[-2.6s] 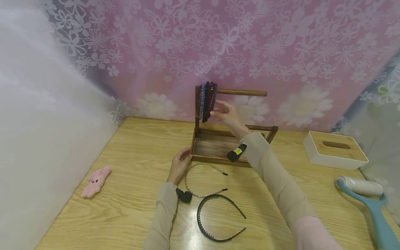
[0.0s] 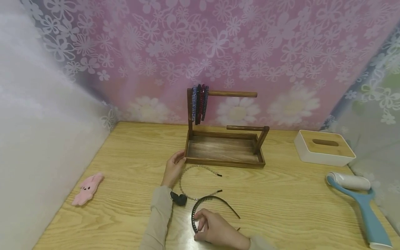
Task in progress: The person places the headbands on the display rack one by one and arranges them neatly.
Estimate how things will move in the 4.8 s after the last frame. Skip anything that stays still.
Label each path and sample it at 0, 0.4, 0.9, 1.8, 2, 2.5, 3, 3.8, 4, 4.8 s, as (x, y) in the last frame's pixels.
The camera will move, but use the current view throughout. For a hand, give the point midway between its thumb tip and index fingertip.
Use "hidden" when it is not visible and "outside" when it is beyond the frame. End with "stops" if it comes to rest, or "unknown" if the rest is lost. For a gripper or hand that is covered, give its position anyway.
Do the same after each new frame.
black toothed headband: (210, 214) (214, 213) (222, 206) (236, 186) (243, 183) (258, 172) (276, 149) (271, 125) (270, 121) (270, 103)
right hand: (197, 228) (205, 229) (218, 222) (239, 189) (247, 182) (266, 172) (281, 150) (277, 124) (275, 120) (273, 101)

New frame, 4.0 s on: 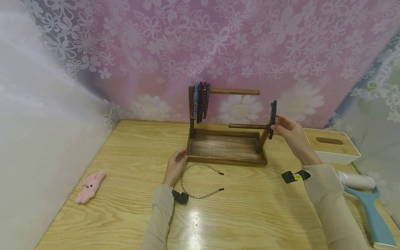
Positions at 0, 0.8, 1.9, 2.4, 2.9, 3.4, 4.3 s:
black toothed headband: (273, 119) (272, 101) (220, 102) (211, 101) stops
right hand: (278, 118) (276, 99) (225, 102) (216, 102) (217, 119) (213, 151) (202, 199)

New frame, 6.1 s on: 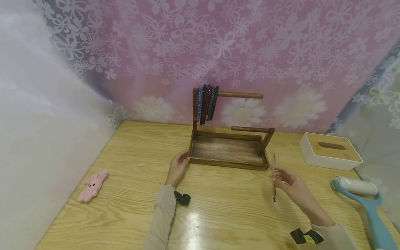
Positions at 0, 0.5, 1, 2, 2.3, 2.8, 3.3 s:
thin gold headband: (274, 178) (279, 151) (280, 130) (275, 108) (270, 103) (250, 102) (222, 106)
right hand: (274, 172) (282, 157) (282, 138) (277, 116) (271, 111) (250, 107) (227, 110)

